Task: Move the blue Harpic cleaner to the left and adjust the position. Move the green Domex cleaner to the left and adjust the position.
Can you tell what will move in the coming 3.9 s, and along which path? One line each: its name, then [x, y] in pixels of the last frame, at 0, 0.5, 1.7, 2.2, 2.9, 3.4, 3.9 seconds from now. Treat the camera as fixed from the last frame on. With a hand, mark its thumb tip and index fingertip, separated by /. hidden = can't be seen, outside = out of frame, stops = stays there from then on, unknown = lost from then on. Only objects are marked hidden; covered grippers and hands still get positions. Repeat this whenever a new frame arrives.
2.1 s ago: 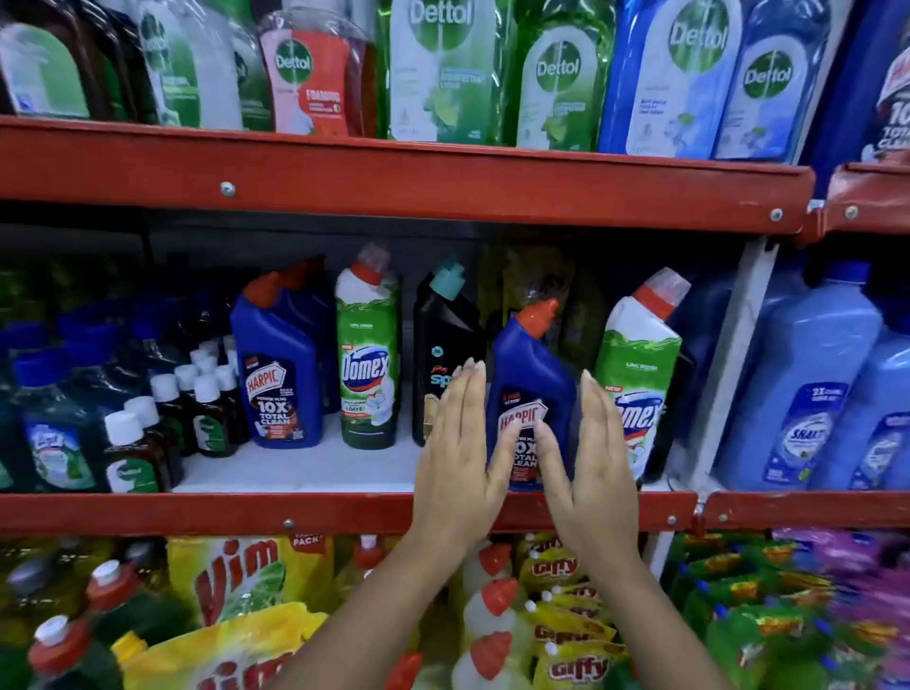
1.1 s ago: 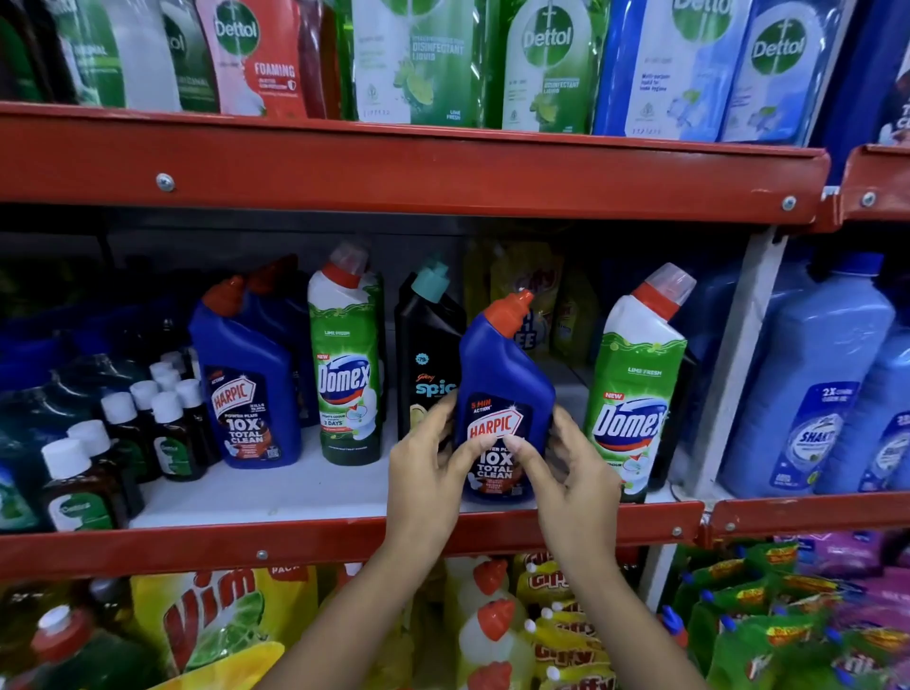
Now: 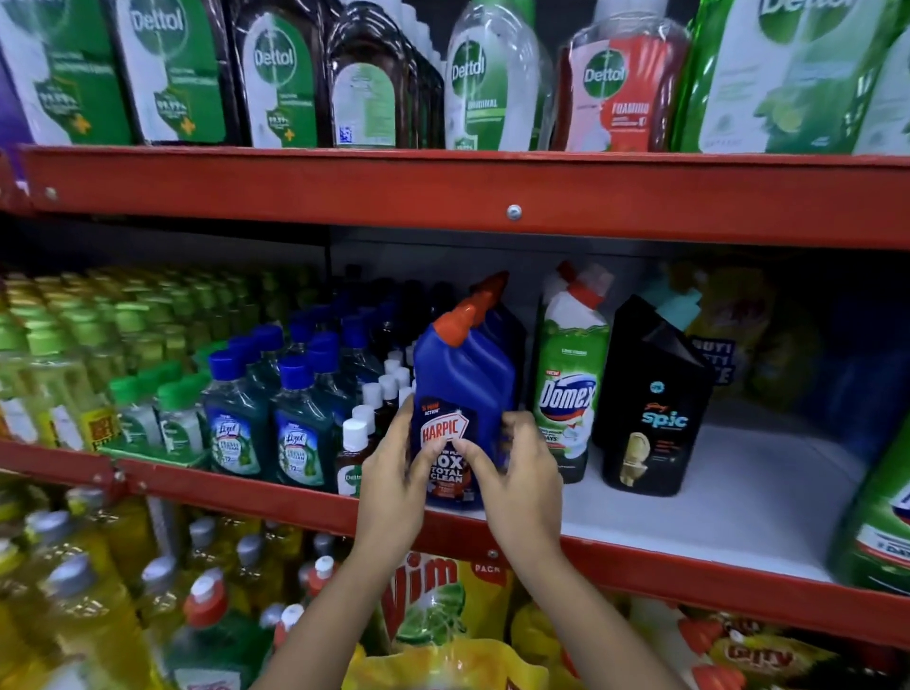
green Domex cleaner bottle: [884, 512] [884, 512] outside [866, 427] [574, 399] stops
left hand: [438, 439]/[419, 392] [558, 497]/[511, 422] outside/[907, 464] [846, 490]/[814, 428] [568, 450]/[544, 403] [576, 460]/[534, 404] [821, 493]/[773, 459]
right hand: [457, 433]/[494, 419] [579, 503]/[622, 432] outside [857, 510]/[871, 460] [577, 463]/[591, 426] [599, 462]/[607, 419] outside

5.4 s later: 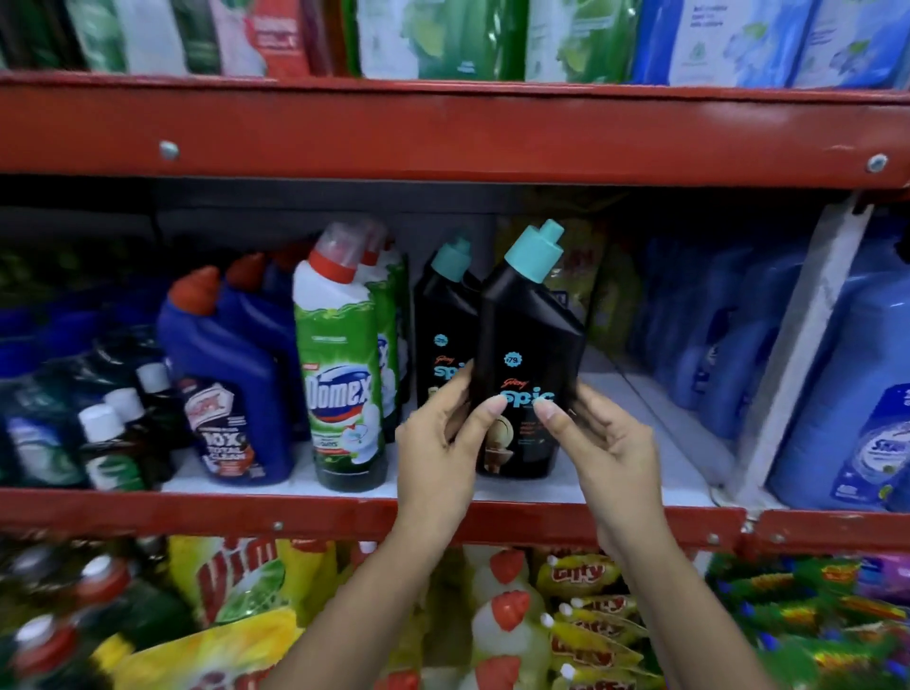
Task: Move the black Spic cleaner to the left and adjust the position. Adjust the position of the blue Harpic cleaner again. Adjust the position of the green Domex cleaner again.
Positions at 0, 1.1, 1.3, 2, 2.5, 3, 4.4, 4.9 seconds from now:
black Spic cleaner bottle: [525, 363] [455, 376] stops
left hand: [495, 400]/[489, 358] [328, 429]/[316, 394] [212, 417]/[186, 393] [201, 412]/[191, 386] [198, 418]/[188, 389] [200, 419]/[183, 388] [336, 431]/[309, 402] [333, 440]/[312, 410]
right hand: [543, 413]/[547, 372] [420, 427]/[445, 387] [286, 443]/[298, 405] [227, 418]/[283, 383] [227, 425]/[286, 387] [237, 438]/[281, 389] [358, 426]/[381, 395] [421, 424]/[431, 406]

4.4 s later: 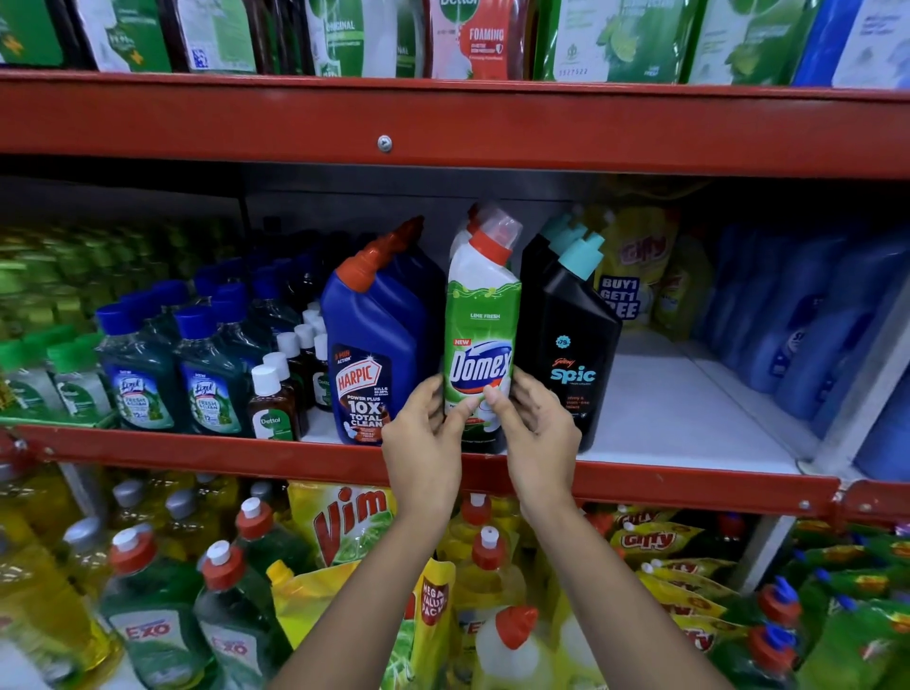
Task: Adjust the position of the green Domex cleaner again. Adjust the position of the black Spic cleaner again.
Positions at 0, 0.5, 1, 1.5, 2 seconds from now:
left hand: [477, 393]/[445, 368] [480, 400]/[460, 374] [565, 405]/[517, 377] [573, 405]/[527, 382] [567, 409]/[517, 380]
right hand: [490, 391]/[505, 365] [555, 389]/[561, 375] [590, 388]/[608, 368] [597, 389]/[608, 372] [594, 392]/[604, 378]

